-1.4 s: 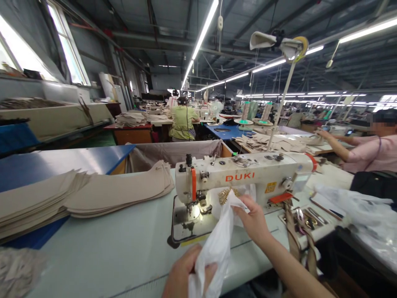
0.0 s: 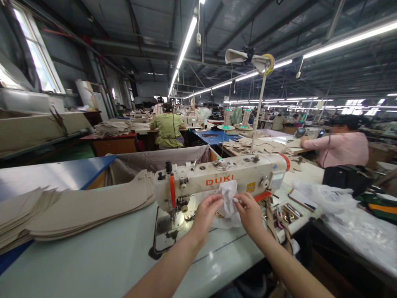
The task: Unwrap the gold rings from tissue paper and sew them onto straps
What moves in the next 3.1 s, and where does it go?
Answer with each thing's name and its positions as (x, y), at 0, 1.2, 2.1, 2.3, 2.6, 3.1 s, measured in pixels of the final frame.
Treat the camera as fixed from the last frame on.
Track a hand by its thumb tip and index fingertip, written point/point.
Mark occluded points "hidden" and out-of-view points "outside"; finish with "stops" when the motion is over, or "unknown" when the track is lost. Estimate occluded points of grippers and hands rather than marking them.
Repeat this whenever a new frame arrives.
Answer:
white tissue paper: (228, 203) (218, 205) (221, 206) (223, 205) (223, 209) (234, 224)
left hand: (223, 201)/(223, 198) (213, 242)/(219, 233) (211, 239)/(217, 237) (211, 238)/(217, 237) (211, 241)/(217, 239) (194, 226)/(213, 230)
right hand: (236, 201)/(231, 200) (231, 198)/(234, 199) (241, 203)/(243, 202) (244, 201)/(248, 199) (249, 204)/(251, 201) (265, 225)/(267, 226)

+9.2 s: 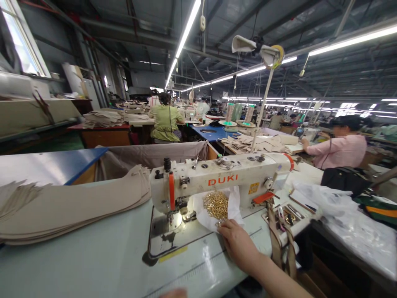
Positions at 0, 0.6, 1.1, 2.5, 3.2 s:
right hand: (224, 235)/(216, 237) (220, 230)/(213, 232) (217, 222)/(215, 228) (223, 209)/(225, 207) (253, 215)/(246, 208)

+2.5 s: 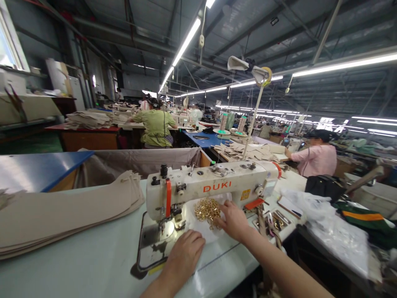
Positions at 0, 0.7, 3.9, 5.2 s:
left hand: (202, 243)/(206, 249) (196, 245)/(204, 246) outside unknown
right hand: (217, 217)/(218, 214) (245, 222)/(238, 216) outside/(122, 291) outside

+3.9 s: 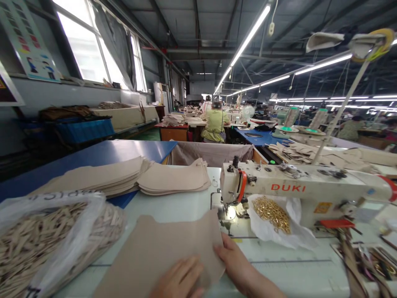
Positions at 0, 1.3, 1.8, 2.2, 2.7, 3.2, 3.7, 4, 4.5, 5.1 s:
beige fabric panel: (164, 257) (168, 260) (164, 262) (180, 232) (185, 230) (187, 231) (176, 238) stops
short beige strap: hidden hidden hidden (227, 254) (212, 220) (216, 215) (219, 221) (219, 222) (221, 223) (225, 228)
small gold ring: hidden hidden hidden hidden hidden hidden (269, 226) (262, 228) (238, 233) (230, 232)
left hand: (194, 285)/(201, 257) (55, 232)/(62, 237) (120, 246)/(126, 239) unknown
right hand: (212, 245)/(206, 237) (210, 265)/(204, 246) (210, 266)/(201, 251) (232, 261)/(226, 258) (280, 227)/(276, 230) (282, 228)/(274, 228) (274, 228)/(272, 224) (266, 231)/(266, 228) (239, 235)/(240, 229) (231, 229)/(228, 230)

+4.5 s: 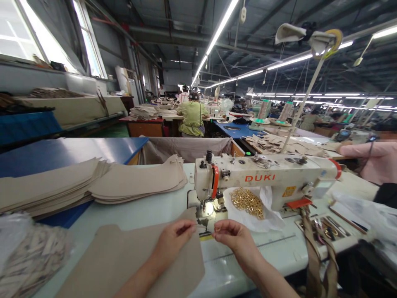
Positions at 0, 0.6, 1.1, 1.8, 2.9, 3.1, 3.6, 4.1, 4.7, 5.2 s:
short beige strap: (196, 224) (200, 229) (199, 229) (197, 232) (191, 234) (192, 232) (192, 233) (197, 229) (197, 233) (201, 236)
small gold ring: (213, 233) (206, 233) (202, 231) (201, 232) (194, 234) (195, 232) (194, 233) (198, 230) (200, 234) hidden
left hand: (194, 228)/(197, 228) (196, 230)/(199, 229) (198, 233)/(197, 233) (196, 233)/(194, 233) (196, 232)/(193, 233) (194, 234)/(191, 234) (191, 236)/(187, 236) (196, 233)/(191, 232) (196, 233)/(192, 232) (192, 227)/(191, 224)
right hand: (214, 236)/(215, 228) (206, 230)/(204, 231) (203, 230)/(201, 231) (201, 231)/(201, 230) (193, 232)/(196, 233) (193, 232)/(195, 231) (195, 233)/(197, 237) (198, 230)/(201, 236) (200, 233)/(198, 236) (206, 234)/(203, 240)

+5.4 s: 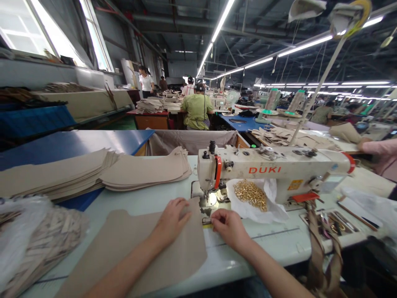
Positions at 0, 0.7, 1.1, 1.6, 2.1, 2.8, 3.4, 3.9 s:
beige fabric panel: (141, 250) (149, 250) (149, 251) (149, 251) (150, 252) (148, 250) (150, 249) (151, 248)
short beige strap: (208, 221) (204, 206) stops
left hand: (190, 212)/(191, 207) (201, 212)/(204, 216) (202, 210)/(203, 217) (202, 209)/(204, 216) (202, 210)/(204, 216) (204, 209)/(205, 215) stops
right hand: (213, 222)/(211, 227) (207, 212)/(205, 214) (208, 209)/(206, 213) (211, 214)/(207, 215) (211, 217)/(206, 214) (207, 227)/(208, 226) stops

